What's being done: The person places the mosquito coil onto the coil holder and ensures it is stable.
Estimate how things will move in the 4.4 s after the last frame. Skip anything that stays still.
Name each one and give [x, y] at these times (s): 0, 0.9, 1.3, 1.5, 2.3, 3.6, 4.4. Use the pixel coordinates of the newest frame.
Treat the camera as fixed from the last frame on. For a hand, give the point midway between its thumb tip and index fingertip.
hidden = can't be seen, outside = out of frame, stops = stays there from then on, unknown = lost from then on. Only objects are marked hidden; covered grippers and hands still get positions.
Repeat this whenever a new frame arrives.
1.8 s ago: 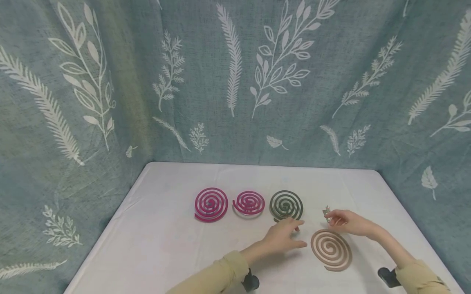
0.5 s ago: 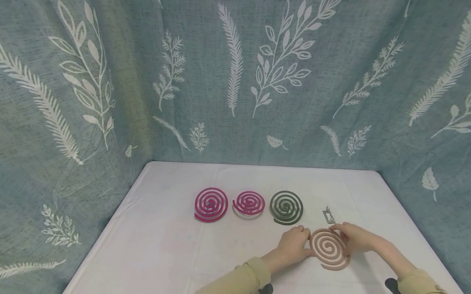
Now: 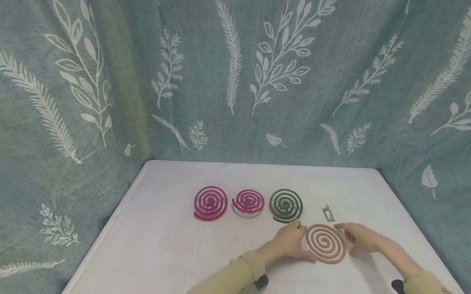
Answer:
beige mosquito coil: [325, 243] [323, 241] [324, 233] [325, 227] [331, 206] stops
left hand: [299, 238] [301, 237] [299, 228] [300, 222] [303, 206] [301, 212] [304, 208]
right hand: [328, 238] [322, 235] [326, 229] [329, 223] [335, 205] [330, 208] [331, 205]

